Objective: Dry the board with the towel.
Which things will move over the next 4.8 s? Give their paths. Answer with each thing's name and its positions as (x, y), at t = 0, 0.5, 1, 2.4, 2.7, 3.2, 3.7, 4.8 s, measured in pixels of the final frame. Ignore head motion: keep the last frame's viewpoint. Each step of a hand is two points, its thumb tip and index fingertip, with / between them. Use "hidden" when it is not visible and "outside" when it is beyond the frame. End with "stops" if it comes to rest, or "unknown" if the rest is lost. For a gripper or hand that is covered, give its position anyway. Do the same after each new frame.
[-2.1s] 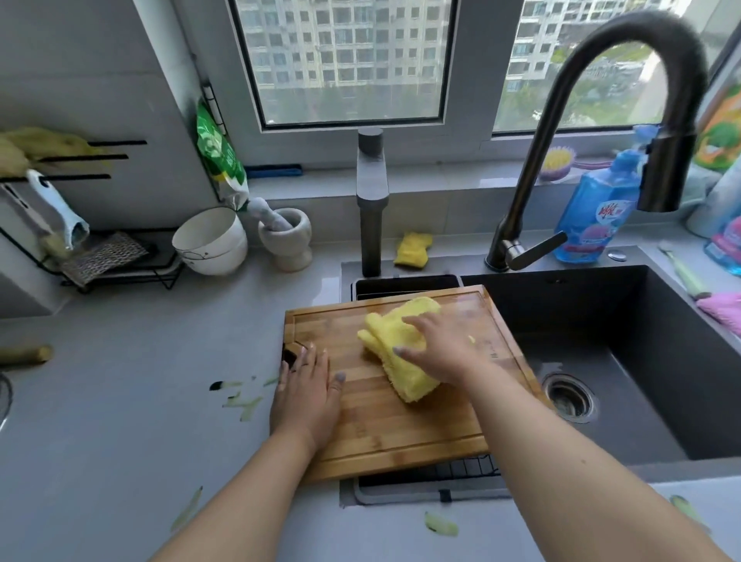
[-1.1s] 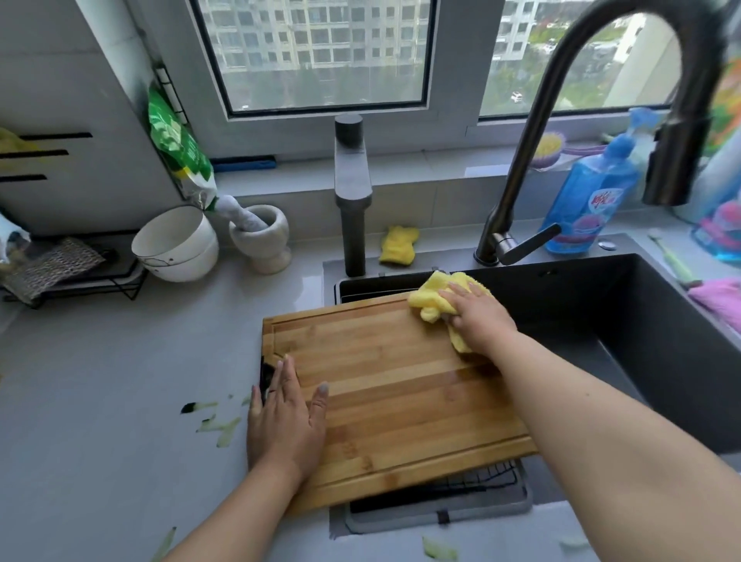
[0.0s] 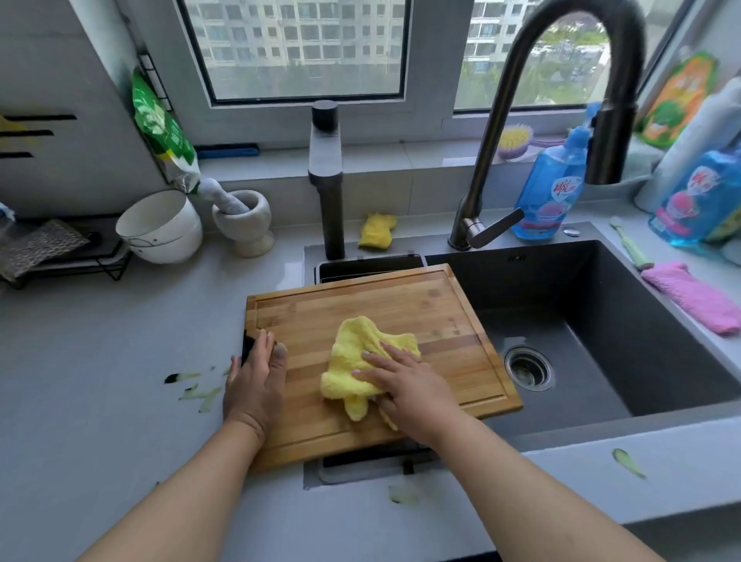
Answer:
yellow towel: (362, 364) (466, 333) (308, 375) (357, 339) (358, 315) (338, 206) (330, 173) (323, 162)
left hand: (281, 345)/(267, 328) (283, 342)/(270, 327) (262, 326)/(271, 329) (337, 309)/(335, 282) (345, 272)/(348, 285) (283, 157)/(272, 148) (299, 167)/(299, 153) (271, 341)/(286, 346)
right hand: (370, 388)/(350, 362) (459, 358)/(452, 333) (308, 391)/(297, 376) (339, 305)/(338, 307) (352, 283)/(359, 288) (377, 156)/(364, 166) (360, 172)/(356, 154) (314, 328)/(300, 333)

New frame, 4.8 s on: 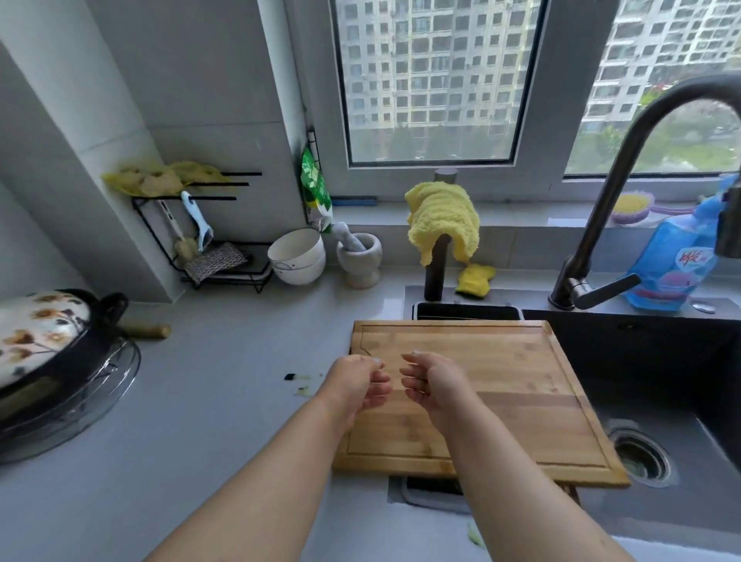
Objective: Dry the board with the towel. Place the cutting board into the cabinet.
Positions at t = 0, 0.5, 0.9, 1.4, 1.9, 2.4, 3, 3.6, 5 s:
bamboo cutting board: (469, 394) (469, 394) (469, 394) (469, 394) (469, 394) (469, 394) (469, 394) (469, 394) (472, 515)
left hand: (376, 361)/(386, 368) (266, 543)/(272, 536) outside outside outside outside outside (374, 495)/(387, 491) outside
right hand: (413, 357)/(401, 359) (310, 524)/(301, 533) outside outside outside outside outside (452, 461)/(448, 465) outside/(563, 549)

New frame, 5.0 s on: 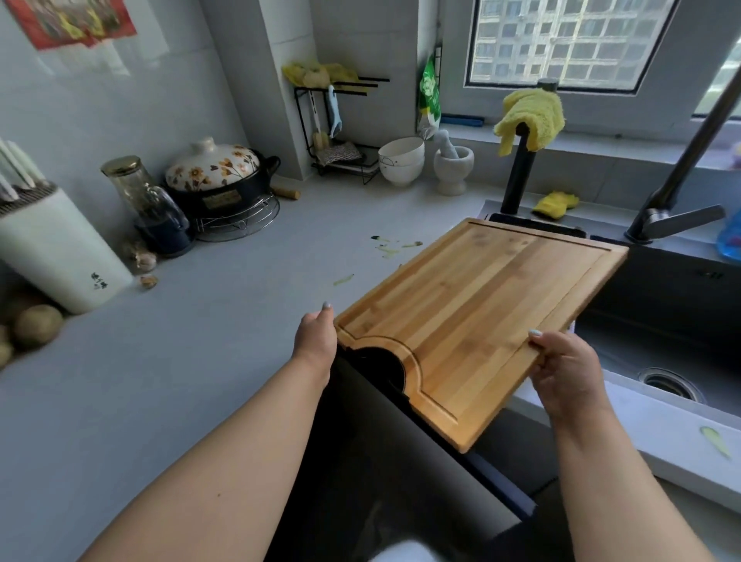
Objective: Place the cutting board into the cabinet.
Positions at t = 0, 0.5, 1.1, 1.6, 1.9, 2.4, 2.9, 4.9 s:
bamboo cutting board: (477, 313) (407, 408) (381, 538) outside (331, 538) (287, 526) (277, 511) (257, 464)
left hand: (326, 300)/(335, 317) (281, 398)/(286, 415) (255, 523)/(281, 537) (250, 557)/outside (222, 556)/outside outside (193, 555)/outside (218, 497)/(223, 503)
right hand: (529, 333)/(530, 324) (486, 414)/(471, 401) (473, 544)/(452, 508) (455, 557)/(433, 515) (395, 480)/(394, 483) (368, 434)/(341, 462) (343, 459)/(341, 462) (306, 421)/(299, 420)

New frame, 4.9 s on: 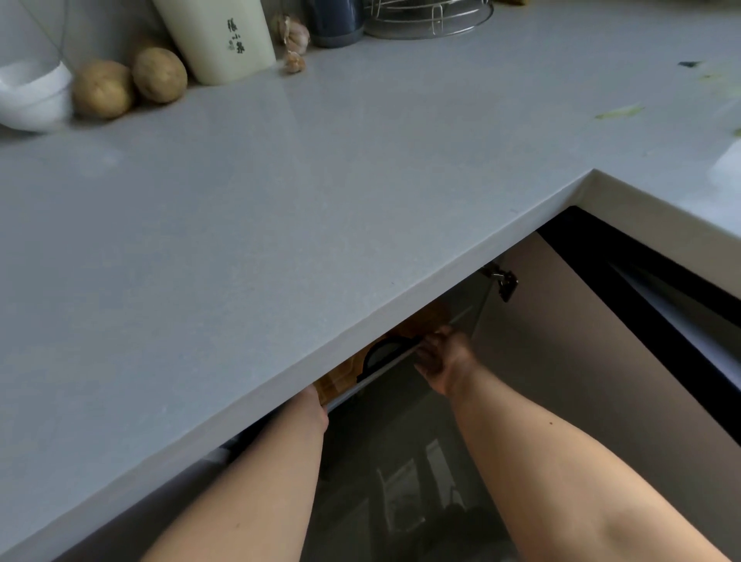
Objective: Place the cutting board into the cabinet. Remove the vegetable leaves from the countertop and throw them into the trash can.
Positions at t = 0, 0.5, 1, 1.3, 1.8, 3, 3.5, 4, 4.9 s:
bamboo cutting board: (370, 357) (315, 408) (315, 408) (315, 408) hidden hidden hidden hidden hidden
grey cabinet door: (614, 359) (614, 359) (623, 450) (604, 441) (473, 411) (419, 367) (419, 367) hidden hidden
left hand: (310, 372)/(312, 381) (388, 384)/(399, 398) (495, 382)/(505, 398) (514, 383)/(530, 410) (402, 408)/(422, 479) (500, 248)/(513, 283) (607, 79)/(619, 103) (590, 39)/(606, 42) (680, 25)/(704, 24)
right hand: (441, 331)/(427, 327) (465, 344)/(440, 344) outside outside (520, 450)/(479, 459) (533, 238)/(532, 242) (693, 91)/(664, 103) (632, 101)/(610, 117) outside

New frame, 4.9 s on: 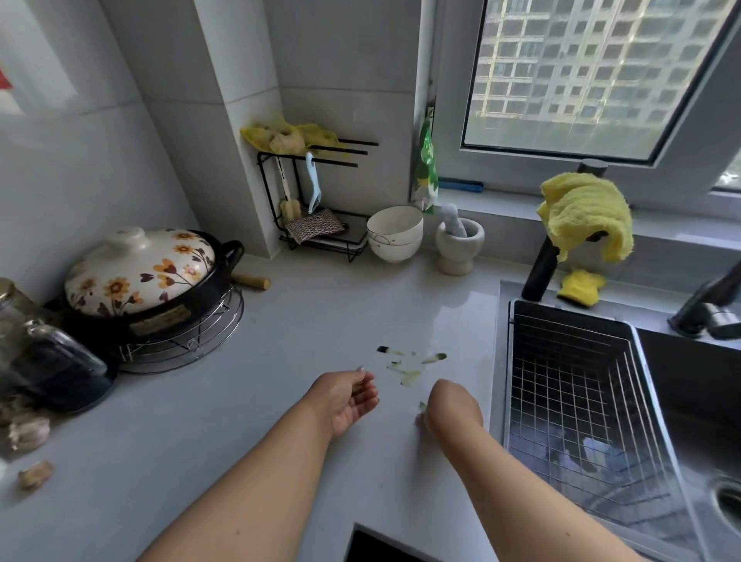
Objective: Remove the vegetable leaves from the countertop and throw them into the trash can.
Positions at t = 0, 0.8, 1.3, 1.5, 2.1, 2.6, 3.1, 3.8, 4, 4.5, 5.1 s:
dark-tipped vegetable scrap: (435, 358) (437, 357) (408, 351) (389, 374) hidden hidden hidden hidden hidden hidden hidden
dark-tipped vegetable scrap: (388, 350) (388, 350) (388, 350) (388, 350) (388, 350) (388, 350) (380, 361) (364, 381) hidden hidden hidden
left hand: (363, 372)/(373, 381) (383, 369)/(405, 376) (371, 355)/(399, 369) (376, 353)/(403, 362) (360, 360)/(384, 372) (353, 360)/(379, 367) (348, 366)/(371, 372) (347, 360)/(372, 365) (348, 361)/(371, 367) (382, 356)/(407, 363) (437, 382)/(458, 391)
right hand: (428, 417)/(435, 412) (443, 346)/(444, 345) (408, 351)/(411, 353) (403, 340)/(400, 341) (398, 354)/(397, 355) (403, 355)/(403, 341) (393, 361)/(400, 367) (415, 376)/(410, 374) (408, 372)/(413, 376) (397, 342)/(405, 350) (533, 350)/(531, 357)

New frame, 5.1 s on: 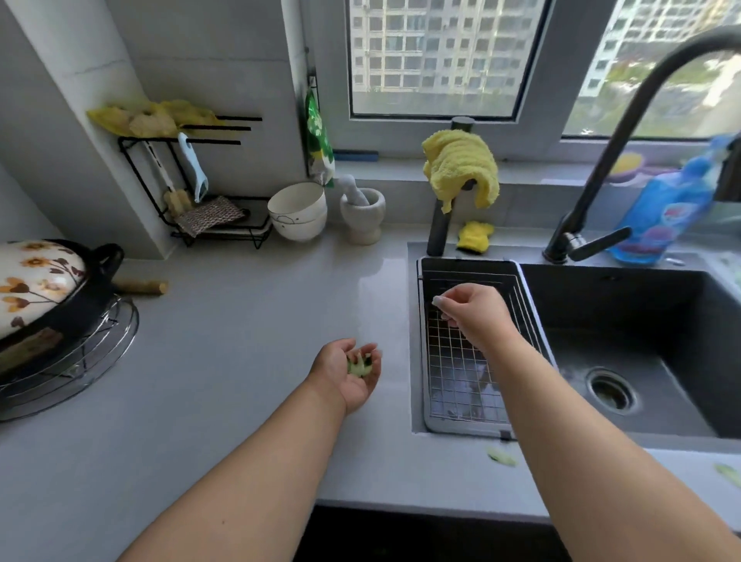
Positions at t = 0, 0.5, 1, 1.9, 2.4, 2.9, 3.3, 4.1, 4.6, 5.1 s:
broad green vegetable scrap: (501, 458) (509, 459) (495, 382) hidden hidden hidden hidden hidden hidden hidden
teardrop-shaped green vegetable scrap: (729, 474) (729, 474) (729, 474) (729, 474) (729, 474) outside outside outside outside outside
left hand: (357, 346)/(376, 349) (440, 359)/(452, 365) (483, 355)/(508, 367) (581, 379)/(611, 388) (655, 396)/(693, 414) (677, 404)/(717, 421) outside outside outside outside
right hand: (435, 297)/(435, 304) (502, 444)/(505, 440) (543, 402)/(542, 404) (638, 434)/(633, 438) outside/(736, 432) outside/(731, 461) outside outside outside outside

